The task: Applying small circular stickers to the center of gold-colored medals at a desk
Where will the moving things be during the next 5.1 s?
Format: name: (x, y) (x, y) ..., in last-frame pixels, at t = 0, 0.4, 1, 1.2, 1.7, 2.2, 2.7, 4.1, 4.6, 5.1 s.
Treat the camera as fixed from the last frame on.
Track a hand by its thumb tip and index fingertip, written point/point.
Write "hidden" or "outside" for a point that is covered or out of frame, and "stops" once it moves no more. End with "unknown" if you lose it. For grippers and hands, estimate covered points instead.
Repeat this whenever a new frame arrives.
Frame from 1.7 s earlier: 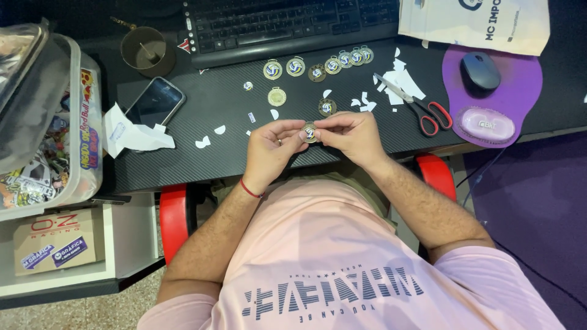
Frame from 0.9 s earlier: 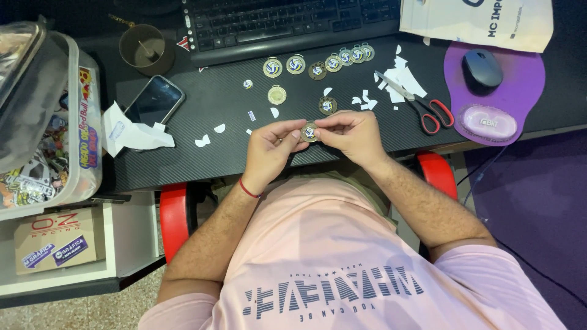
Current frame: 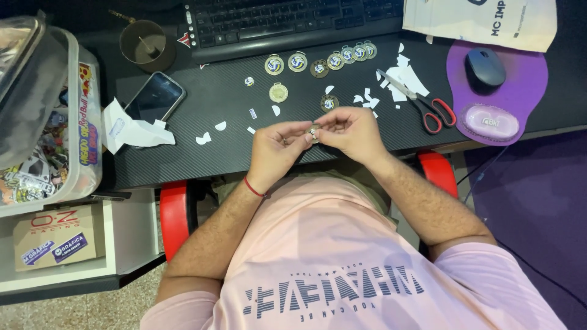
gold medal: (314, 134) (315, 140) (319, 121) (317, 121) (314, 127) (311, 130) (312, 129) (311, 129) (309, 133) (310, 136)
round blue and white sticker: (314, 134) (315, 140) (320, 123) (319, 124) hidden hidden hidden (311, 129) (310, 133) (310, 137)
white half-circle backing paper: hidden hidden hidden (321, 123) (316, 127) (314, 130) (313, 128) (320, 130) (329, 112) (329, 112)
left hand: (310, 136)/(310, 122) (307, 137)/(312, 124) (315, 133)/(317, 121) (318, 135)/(321, 128) (316, 131)/(311, 121) (317, 132)/(308, 116) (310, 132)/(307, 113) (310, 129)/(295, 118) (308, 132)/(306, 115) (302, 141)/(302, 127)
right hand: (314, 134)/(316, 122) (318, 143)/(316, 132) (323, 126)/(326, 118) (323, 124)/(327, 116) (321, 130)/(320, 122) (322, 131)/(320, 123) (320, 131)/(317, 122) (318, 131)/(315, 122) (318, 132)/(311, 124) (321, 126)/(317, 117)

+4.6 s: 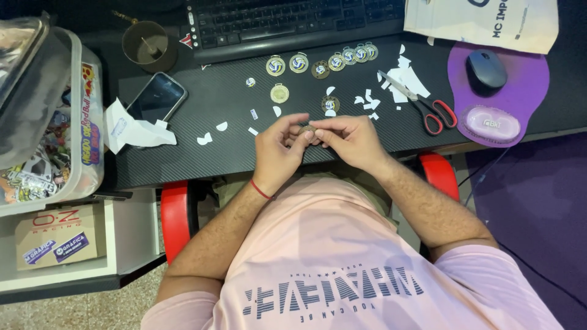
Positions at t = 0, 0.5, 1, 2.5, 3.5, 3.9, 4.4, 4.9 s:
gold medal: (309, 134) (309, 136) (304, 141) (301, 147) stops
small rectangular label sticker: (253, 131) (253, 131) (253, 131) (251, 134) (299, 157) stops
left hand: (308, 132)/(306, 115) (302, 141)/(301, 128) (303, 155)/(293, 141) (269, 145)/(250, 133) (295, 157)/(293, 146) (295, 158)/(299, 154) (296, 162)/(299, 161) (297, 164)/(299, 162)
right hand: (317, 132)/(311, 124) (321, 127)/(317, 118) (314, 138)/(310, 130) (313, 146)/(309, 137) (305, 160)/(301, 157) stops

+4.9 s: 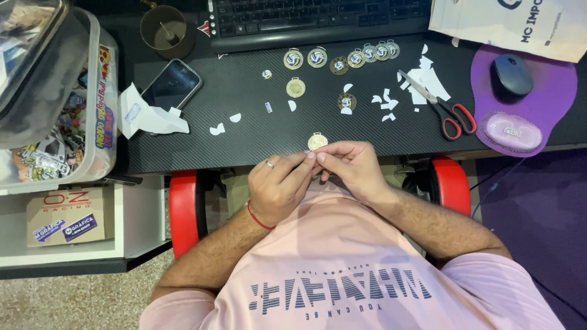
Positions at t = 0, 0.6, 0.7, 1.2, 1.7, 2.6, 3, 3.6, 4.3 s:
small rectangular label sticker: (315, 154) (312, 156) (310, 154) (310, 155) (310, 156) (314, 162) (325, 178) (327, 165) (328, 152)
left hand: (312, 162)/(315, 161) (308, 156)/(311, 151) (305, 157)/(311, 155) (306, 162)/(315, 162) (306, 165)/(315, 163) (311, 166)/(316, 165) (322, 183)/(323, 183) (316, 165)/(313, 159) (310, 154)/(308, 137)
right hand: (317, 156)/(312, 151) (316, 165)/(313, 153) (316, 166)/(310, 153) (315, 167)/(310, 157) (316, 167)/(311, 159) (319, 164)/(314, 159) (323, 177)/(321, 178) (410, 94)/(411, 92) (336, 151)/(335, 150)

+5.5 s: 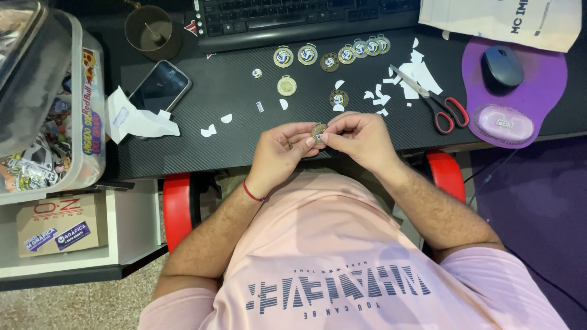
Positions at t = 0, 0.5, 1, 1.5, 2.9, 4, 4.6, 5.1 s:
gold medal: (319, 135) (319, 134) (319, 135) (319, 134) (317, 135) (332, 105) (331, 45) (330, 58)
small rectangular label sticker: (319, 138) (318, 138) (318, 138) (318, 137) (317, 138) (331, 106) (332, 46) hidden
left hand: (314, 139)/(318, 125) (315, 140)/(317, 124) (314, 140)/(318, 125) (316, 140)/(318, 125) (315, 139)/(317, 125) (318, 141)/(306, 114) (321, 147)/(322, 138) (320, 150)/(323, 147)
right hand: (323, 139)/(325, 132) (322, 139)/(324, 133) (324, 138)/(325, 132) (322, 138)/(323, 132) (323, 136)/(323, 124) (339, 109)/(338, 97) (337, 44)/(339, 39) (336, 57)/(331, 61)

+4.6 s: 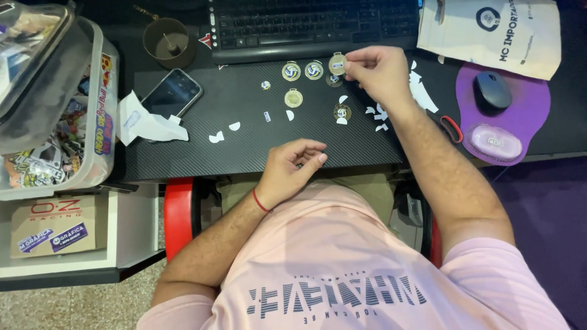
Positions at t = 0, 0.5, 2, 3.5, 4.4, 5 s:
gold medal: (338, 64) (336, 76) stops
gold medal: (293, 98) (293, 98) (293, 98) (304, 132) hidden hidden
round blue and white sticker: (265, 85) (265, 85) (265, 85) hidden (318, 127) (319, 122)
left hand: (325, 158)/(326, 149) (324, 161)/(327, 158) (262, 114)/(260, 110) (298, 109)/(298, 104) (314, 133)/(317, 127) (313, 129)/(320, 127)
right hand: (342, 64)/(344, 59) (341, 76)/(335, 79) (417, 122)/(429, 117) (374, 128)/(370, 116) (319, 132)/(316, 133) (316, 131)/(315, 130)

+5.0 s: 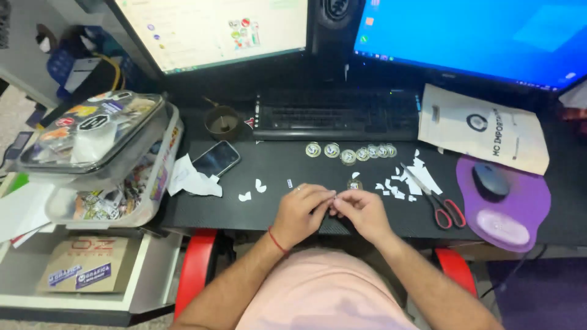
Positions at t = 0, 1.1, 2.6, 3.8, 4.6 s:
right hand: (332, 201)/(331, 200) (333, 198)/(329, 199) (336, 202)/(332, 199) (341, 200)/(337, 201) (437, 213)/(441, 200)

